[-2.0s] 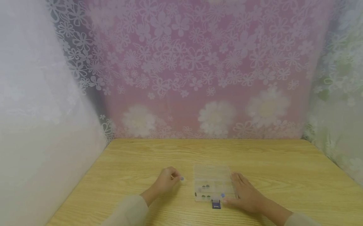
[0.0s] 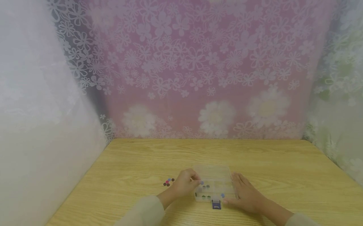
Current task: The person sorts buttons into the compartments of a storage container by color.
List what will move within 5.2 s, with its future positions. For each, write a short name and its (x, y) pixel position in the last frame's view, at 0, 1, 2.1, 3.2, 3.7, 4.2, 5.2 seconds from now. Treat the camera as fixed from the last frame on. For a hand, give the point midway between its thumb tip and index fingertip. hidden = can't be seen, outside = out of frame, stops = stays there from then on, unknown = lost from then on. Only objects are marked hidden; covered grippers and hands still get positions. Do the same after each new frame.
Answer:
light blue button: (202, 183) (211, 185) (225, 190) (228, 194) (226, 196) stops
left hand: (205, 182) (214, 184) (227, 189) (231, 195) (231, 194) (227, 189) (207, 183)

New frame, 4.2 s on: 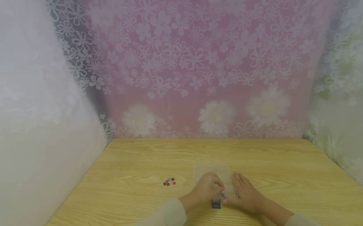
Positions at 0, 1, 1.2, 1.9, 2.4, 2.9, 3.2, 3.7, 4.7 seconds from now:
left hand: (227, 189) (207, 183) (204, 182) (194, 181) (185, 183) (179, 180) (176, 179) stops

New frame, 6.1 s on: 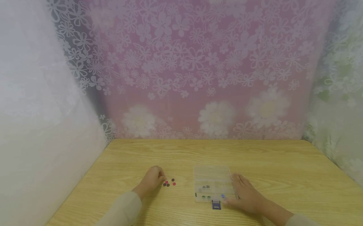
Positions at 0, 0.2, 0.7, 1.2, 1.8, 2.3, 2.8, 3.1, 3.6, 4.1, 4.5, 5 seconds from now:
light blue button: (166, 178) (166, 178) (170, 177) (174, 179) (178, 180) (184, 181) (189, 182) (191, 183) (195, 185) (200, 186) (206, 186) (211, 188)
left hand: (169, 179) (169, 178) (174, 178) (178, 179) (182, 180) (186, 181) (193, 182) (195, 183) (199, 185) (203, 186) (208, 186) (214, 188)

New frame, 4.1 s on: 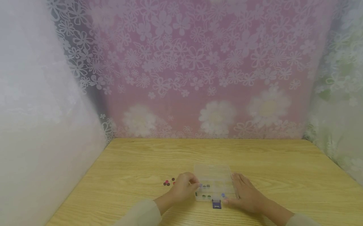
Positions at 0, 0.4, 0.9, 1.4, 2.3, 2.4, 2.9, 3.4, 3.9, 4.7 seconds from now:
light blue button: (201, 185) (206, 186) (212, 187) (218, 189) (224, 190) (223, 190) (223, 193) (223, 195) stops
left hand: (204, 185) (209, 185) (215, 187) (221, 188) (226, 190) (226, 190) (226, 192) (227, 193) (225, 190) (213, 186)

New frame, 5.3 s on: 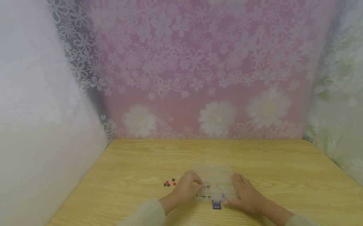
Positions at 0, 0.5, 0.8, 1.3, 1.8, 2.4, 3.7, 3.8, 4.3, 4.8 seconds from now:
left hand: (207, 186) (200, 187) (198, 187) (191, 186) (177, 179) (171, 179) (171, 182) (171, 181) stops

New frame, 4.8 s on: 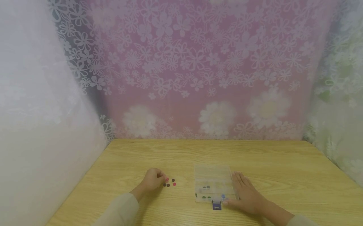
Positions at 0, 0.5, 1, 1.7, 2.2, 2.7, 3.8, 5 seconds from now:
pink button: (167, 179) (171, 179) (176, 179) (183, 178) (188, 177) (195, 177) (212, 180) (217, 187)
left hand: (171, 179) (177, 179) (181, 178) (187, 176) (191, 176) (198, 177) (215, 180) (220, 186)

